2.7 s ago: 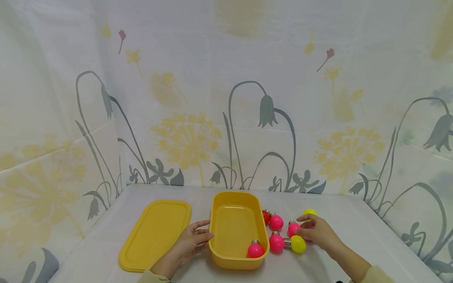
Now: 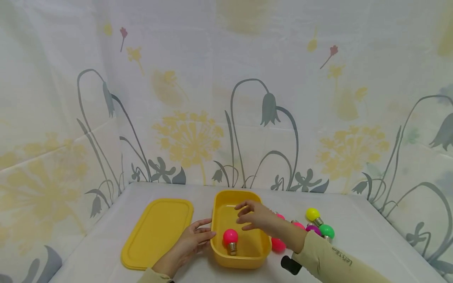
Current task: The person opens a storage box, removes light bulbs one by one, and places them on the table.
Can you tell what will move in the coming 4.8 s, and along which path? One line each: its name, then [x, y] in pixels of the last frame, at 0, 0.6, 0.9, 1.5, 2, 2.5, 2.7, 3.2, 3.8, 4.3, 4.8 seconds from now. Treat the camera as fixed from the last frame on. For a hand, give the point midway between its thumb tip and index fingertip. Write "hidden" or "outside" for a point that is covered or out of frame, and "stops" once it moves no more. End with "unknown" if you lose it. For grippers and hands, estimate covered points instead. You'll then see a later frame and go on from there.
pink light bulb: [231, 239] [231, 239] [231, 239] [221, 239] [224, 231] [226, 222] [227, 221] [238, 216] [267, 217] [283, 221] [301, 225]
right hand: [238, 214] [228, 215] [227, 224] [225, 236] [228, 228] [230, 219] [232, 217] [243, 214] [270, 216] [288, 220] [305, 225]

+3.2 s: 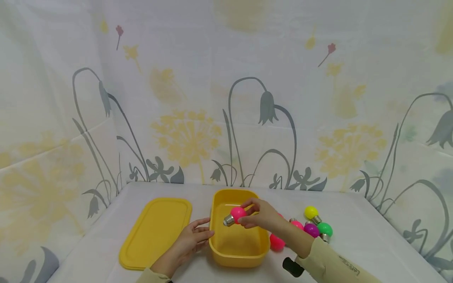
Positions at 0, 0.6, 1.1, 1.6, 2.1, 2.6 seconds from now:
pink light bulb: [236, 215] [266, 216] [282, 220] [299, 224] [312, 232] [320, 242]
right hand: [241, 213] [269, 215] [286, 218] [303, 223] [317, 232] [323, 242]

